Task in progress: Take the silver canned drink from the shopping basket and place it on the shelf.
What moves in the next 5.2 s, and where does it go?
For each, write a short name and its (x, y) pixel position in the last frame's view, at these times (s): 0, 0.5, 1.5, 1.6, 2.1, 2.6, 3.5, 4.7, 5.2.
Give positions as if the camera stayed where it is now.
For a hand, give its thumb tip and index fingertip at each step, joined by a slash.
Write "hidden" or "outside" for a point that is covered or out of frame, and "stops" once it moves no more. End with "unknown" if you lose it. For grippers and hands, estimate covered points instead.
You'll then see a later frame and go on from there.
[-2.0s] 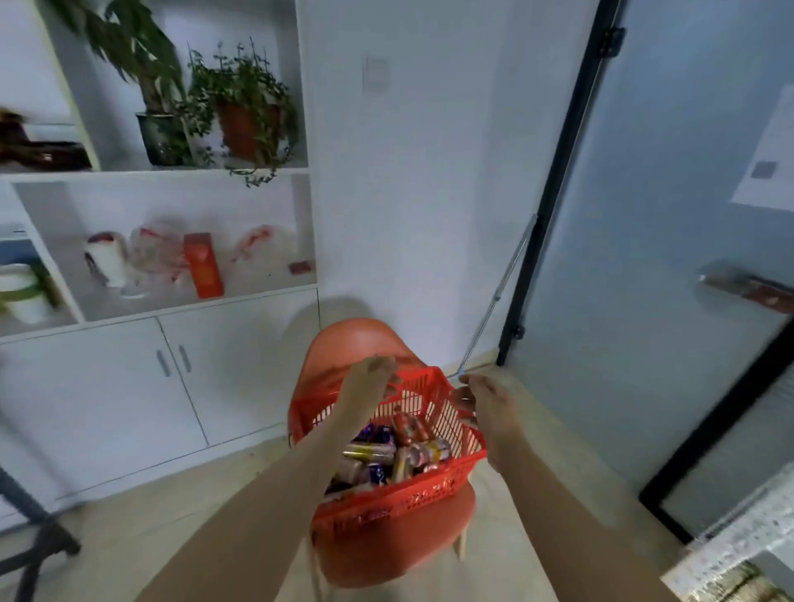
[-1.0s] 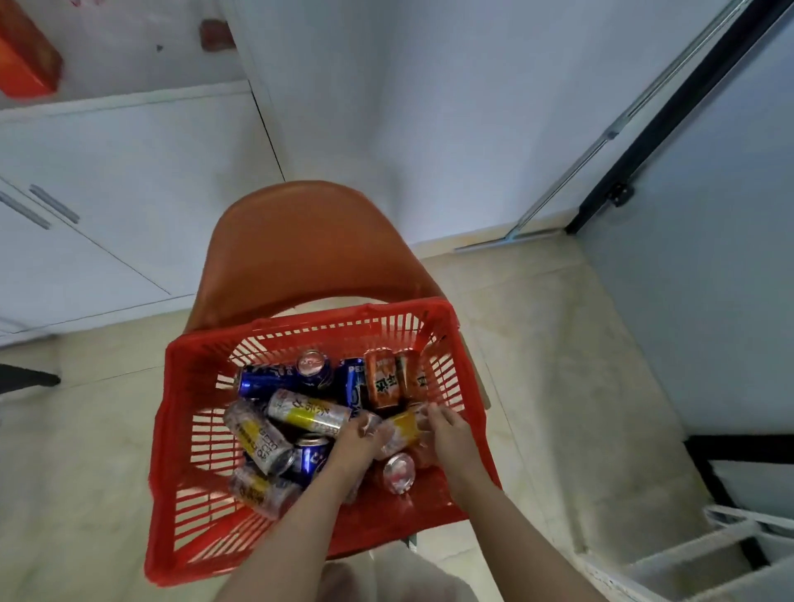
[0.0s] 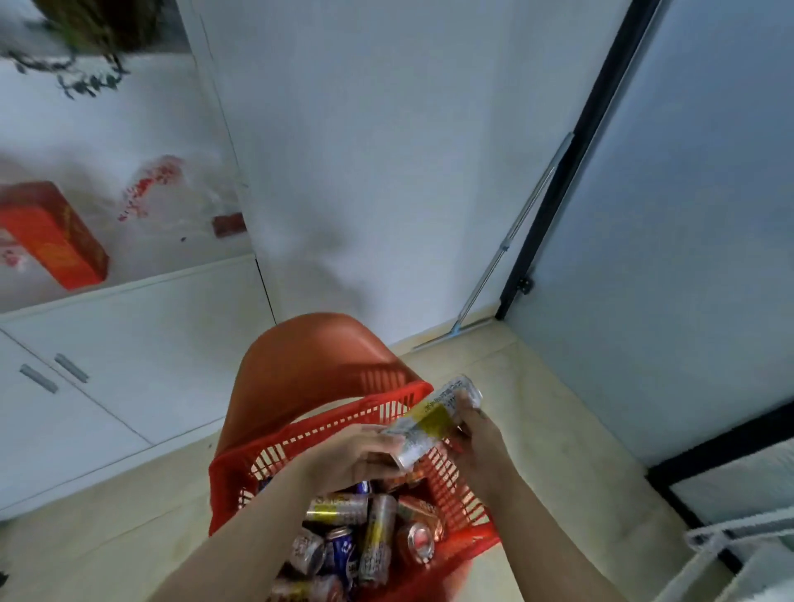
silver can with yellow band: (431, 421) (785, 474) hidden hidden hidden hidden hidden hidden hidden
left hand: (408, 451)/(412, 448) (724, 546)/(689, 492) unknown
right hand: (452, 395)/(437, 401) outside/(772, 441) unknown

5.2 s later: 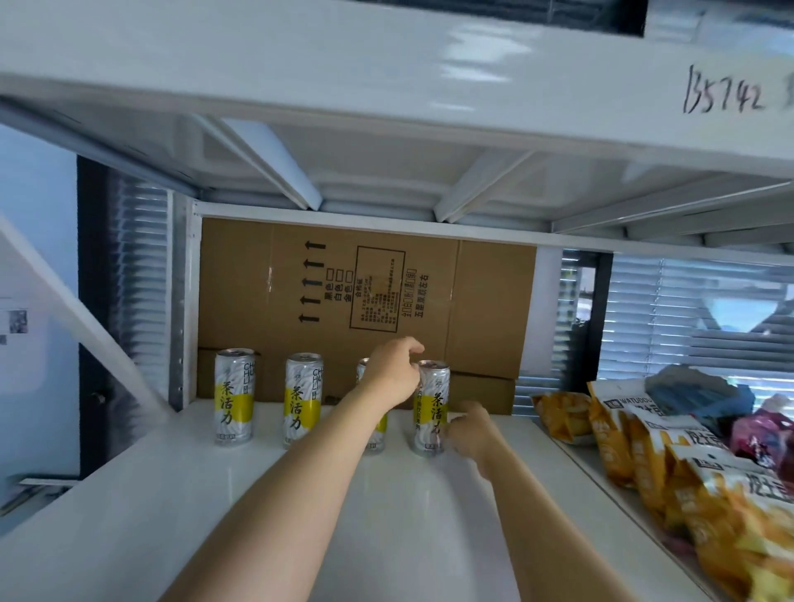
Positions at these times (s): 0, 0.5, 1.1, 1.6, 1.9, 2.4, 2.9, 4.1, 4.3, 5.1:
left hand: (410, 363)/(422, 347) (310, 425)/(322, 416) outside unknown
right hand: (443, 432)/(458, 411) (405, 440)/(390, 442) outside unknown

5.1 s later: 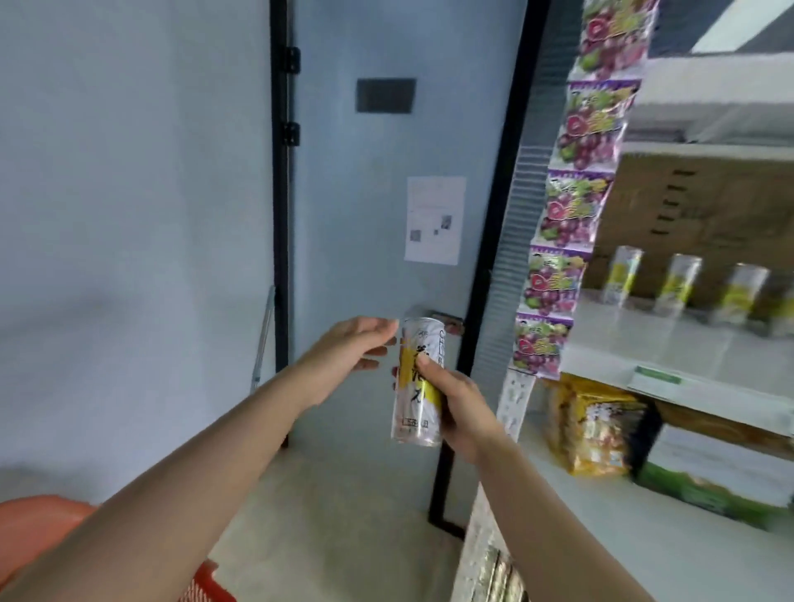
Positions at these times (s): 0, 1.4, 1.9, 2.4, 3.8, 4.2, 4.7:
silver can with yellow band: (418, 381) (699, 315) (658, 297) (644, 285) (642, 280) stops
left hand: (399, 323)/(402, 332) (732, 291)/(727, 277) (669, 272)/(673, 268) (652, 261)/(652, 258) (647, 256)/(649, 250) (634, 247)/(624, 241) (669, 286)/(675, 286)
right hand: (410, 363)/(400, 373) (680, 324)/(697, 308) (640, 308)/(655, 297) (629, 297)/(638, 289) (625, 293)/(640, 287) (670, 282)/(662, 290) (703, 314)/(689, 319)

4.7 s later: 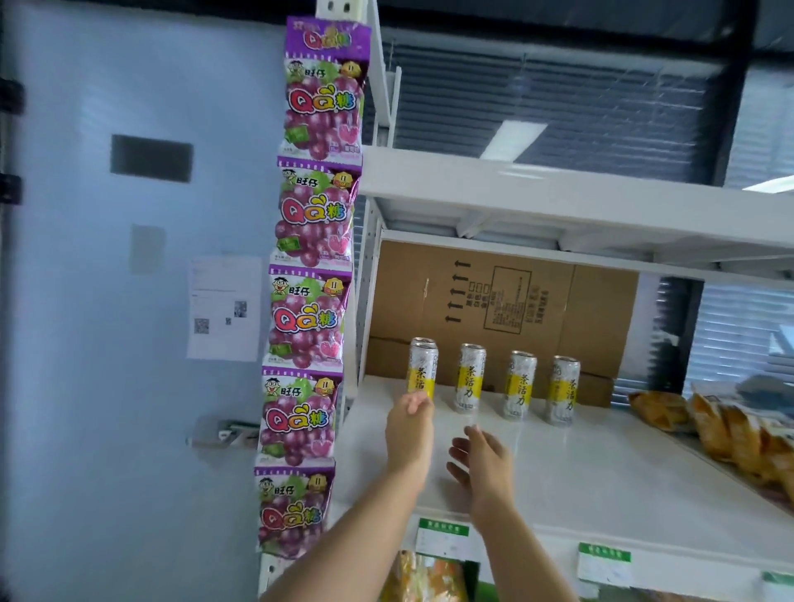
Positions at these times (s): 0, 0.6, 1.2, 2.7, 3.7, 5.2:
left hand: (431, 400)/(437, 400) outside unknown
right hand: (470, 429)/(460, 433) outside unknown

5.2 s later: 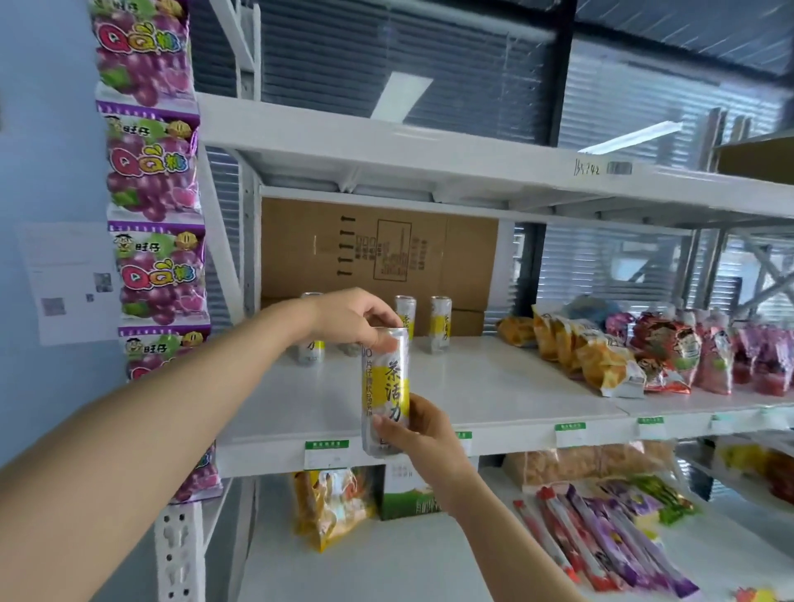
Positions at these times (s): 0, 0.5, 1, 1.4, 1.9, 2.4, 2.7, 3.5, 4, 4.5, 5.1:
silver can with yellow band: (385, 391) (369, 368) (370, 356) (363, 340) (360, 332) stops
left hand: (398, 344)/(406, 328) (378, 341)/(384, 314) (375, 333)/(377, 310) (364, 322)/(366, 300) (361, 315)/(363, 296) (362, 313)/(365, 294) (363, 314)/(363, 300) (341, 314)/(338, 313) (333, 358)/(332, 359) outside unknown
right hand: (372, 424)/(378, 410) (350, 390)/(364, 380) (357, 376)/(372, 364) (353, 358)/(364, 349) (351, 352)/(360, 342) (352, 348)/(362, 337) (354, 348)/(362, 340) (379, 348)/(379, 348) (375, 378)/(359, 386) (303, 560)/(284, 578) unknown

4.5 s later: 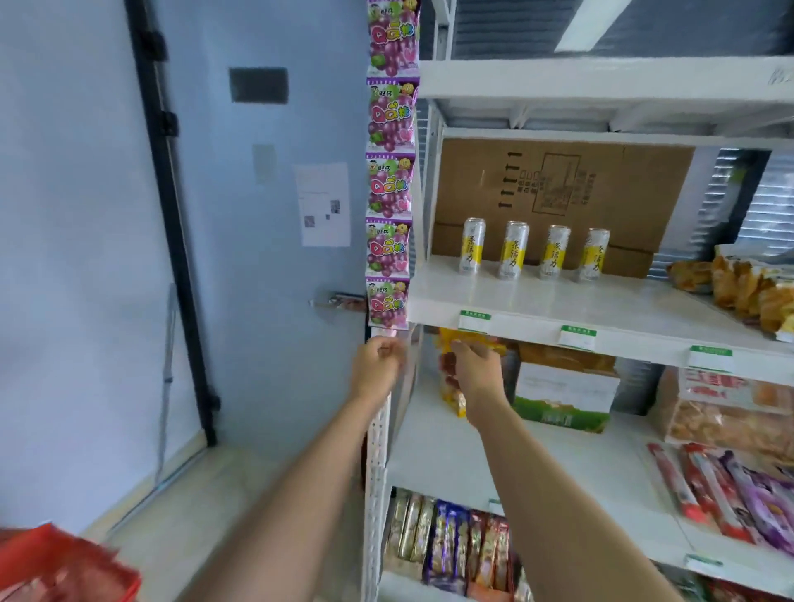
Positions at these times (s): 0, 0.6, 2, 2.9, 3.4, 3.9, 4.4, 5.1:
silver can with yellow band: hidden outside outside outside (113, 532) (455, 584) (516, 417) (571, 267)
left hand: (402, 352)/(407, 351) outside outside outside (98, 508)/(110, 518) (444, 577)/(445, 574) (534, 411)/(538, 401) (579, 262)/(581, 250)
right hand: (455, 346)/(444, 348) (93, 473)/(74, 483) outside outside (128, 533)/(139, 526) (488, 561)/(489, 575) (537, 371)/(542, 387) (570, 282)/(571, 268)

